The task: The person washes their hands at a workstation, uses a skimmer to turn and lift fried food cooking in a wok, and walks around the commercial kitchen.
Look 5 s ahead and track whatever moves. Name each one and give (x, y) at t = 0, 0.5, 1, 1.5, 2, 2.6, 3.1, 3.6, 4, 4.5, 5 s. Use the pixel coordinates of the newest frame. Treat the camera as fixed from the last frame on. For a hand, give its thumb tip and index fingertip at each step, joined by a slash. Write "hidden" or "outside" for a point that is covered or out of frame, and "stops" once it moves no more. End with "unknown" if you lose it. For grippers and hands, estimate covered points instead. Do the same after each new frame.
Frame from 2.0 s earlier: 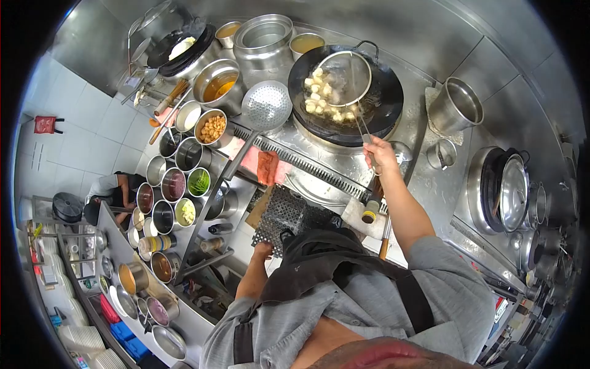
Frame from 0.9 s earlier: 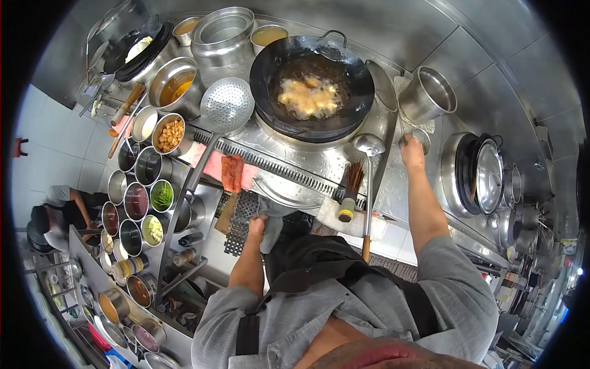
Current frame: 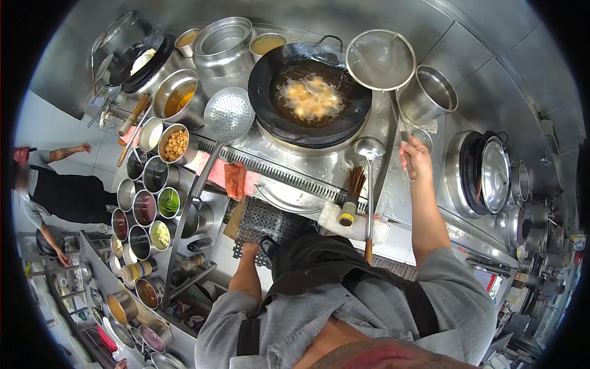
wire mesh skimmer: (382, 66) (398, 72) (440, 89) (440, 81) stops
steel ladle with wooden handle: (371, 194) (371, 194) (371, 194) (371, 194) (371, 194) (371, 194) (371, 194) (370, 193) (380, 203) (229, 166) (196, 118)
dark gray cloth: hidden hidden hidden (295, 227) (287, 221) (279, 225) (280, 220) (280, 221) hidden hidden hidden
left hand: (259, 247)/(254, 243) (316, 215)/(322, 216) (316, 219)/(321, 218) (297, 224)/(296, 221) (285, 228)/(286, 227) (263, 226)/(274, 221) (271, 220)/(273, 215) (262, 237)/(256, 224) (248, 247)/(248, 235) (239, 224)/(241, 219) (199, 154)/(198, 151)
right hand: (404, 143)/(403, 134) (415, 142)/(417, 132) (453, 137)/(455, 139) (401, 222)/(400, 212) (331, 232)/(329, 223) (282, 244)/(285, 236) (276, 247)/(278, 242) (367, 247)/(376, 238) (351, 272)/(355, 273) (244, 243)/(244, 232) (334, 222)/(340, 212)

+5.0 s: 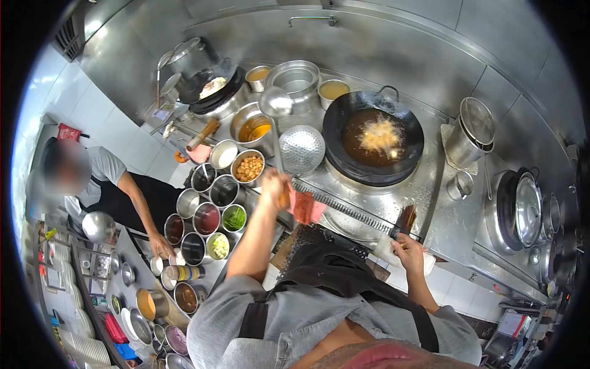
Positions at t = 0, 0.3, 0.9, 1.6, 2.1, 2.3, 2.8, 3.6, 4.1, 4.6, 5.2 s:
steel ladle with wooden handle: (277, 146) (264, 77) (273, 38) (268, 65) (285, 85) (290, 85) (293, 70) (384, 67) (306, 68) (290, 83) (307, 59)
left hand: (285, 175)/(283, 173) (266, 94)/(265, 95) (272, 52)/(269, 53) (266, 78)/(263, 79) (281, 96)/(281, 98) (286, 92)/(284, 92) (290, 62)/(286, 63) (389, 69)/(387, 68) (305, 79)/(298, 78) (289, 88)/(288, 88) (307, 51)/(304, 52)
right hand: (393, 244)/(398, 237) (418, 255)/(423, 255) (378, 298)/(382, 303) (400, 283)/(402, 286) (389, 292)/(391, 296) (389, 287)/(391, 291) (398, 282)/(398, 286) (381, 328)/(379, 331) (392, 308)/(391, 311) (388, 296)/(389, 299) (384, 306)/(383, 310)

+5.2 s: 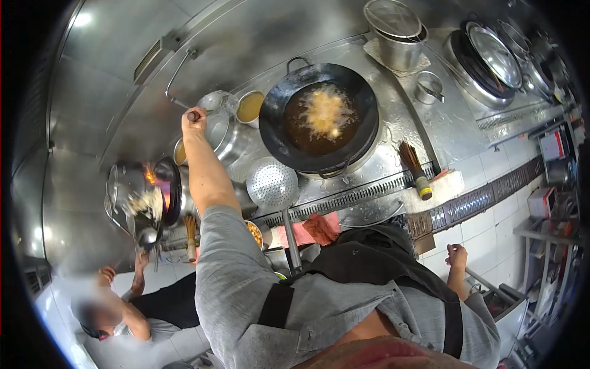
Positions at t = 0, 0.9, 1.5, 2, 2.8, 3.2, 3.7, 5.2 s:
steel ladle with wooden handle: (203, 107) (337, 52) (399, 105) (392, 114) (397, 114) (415, 148) (431, 157) hidden
bamboo wok brush with yellow band: (416, 171) (416, 171) (416, 171) (417, 162) (411, 122) (421, 172) stops
folded white towel: (433, 192) (433, 192) (433, 192) (433, 192) (433, 192) (433, 192) (423, 200) hidden
left hand: (194, 106)/(192, 110) (354, 55)/(351, 52) (415, 129)/(409, 123) (400, 138)/(394, 129) (412, 144)/(402, 129) (430, 182)/(418, 164) (426, 230)/(421, 210) (362, 359)/(361, 359)
right hand: (449, 246)/(451, 248) (472, 263)/(471, 266) (465, 215)/(466, 209) (425, 179)/(428, 167) (426, 130)/(425, 123) (434, 194)/(433, 181) (452, 191)/(450, 181) (372, 306)/(372, 299)

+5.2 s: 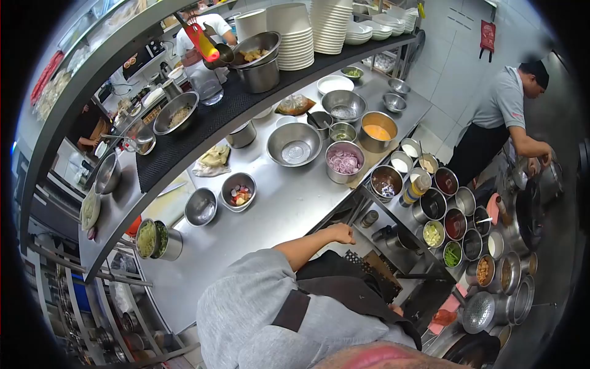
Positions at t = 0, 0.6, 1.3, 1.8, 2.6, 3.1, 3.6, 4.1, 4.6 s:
batch of golden fried food pieces: outside outside outside outside (472, 360) (473, 368) (477, 363) outside (474, 368)
left hand: (354, 243)/(349, 238) (343, 259)/(340, 257) (389, 304)/(388, 306) (392, 292)/(389, 293) (350, 271)/(347, 271) (358, 284)/(356, 285) (362, 286)/(361, 286) (365, 288)/(363, 288) (363, 283)/(363, 284)
right hand: (386, 305)/(389, 309) outside outside outside outside outside outside outside outside

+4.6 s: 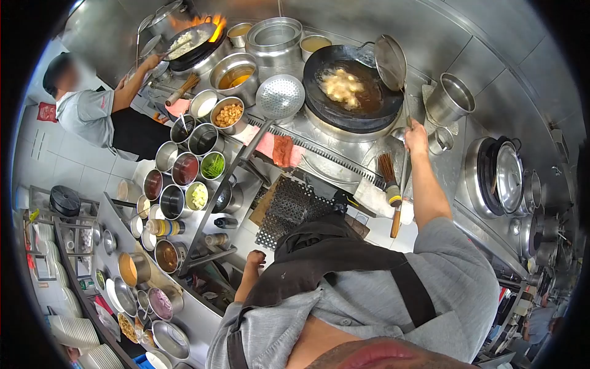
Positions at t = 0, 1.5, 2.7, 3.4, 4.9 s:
wire mesh skimmer: (392, 67) (374, 64) (382, 56) hidden hidden
batch of golden fried food pieces: (341, 87) (343, 86) (356, 89) stops
left hand: (264, 255)/(265, 253) (270, 249)/(271, 249) (269, 241)/(269, 241) (239, 313)/(234, 309) (282, 368)/outside
right hand: (408, 128)/(409, 119) (382, 118)/(379, 115) (414, 131)/(415, 117) (285, 243)/(278, 241) (358, 276)/(352, 273)

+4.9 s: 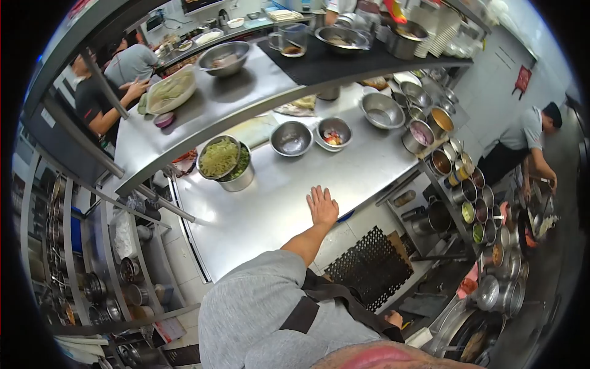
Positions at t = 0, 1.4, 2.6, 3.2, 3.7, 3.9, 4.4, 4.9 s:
left hand: (333, 201)/(325, 189) (319, 213)/(321, 200) unknown
right hand: (386, 316)/(388, 312) (335, 325)/(339, 323) unknown

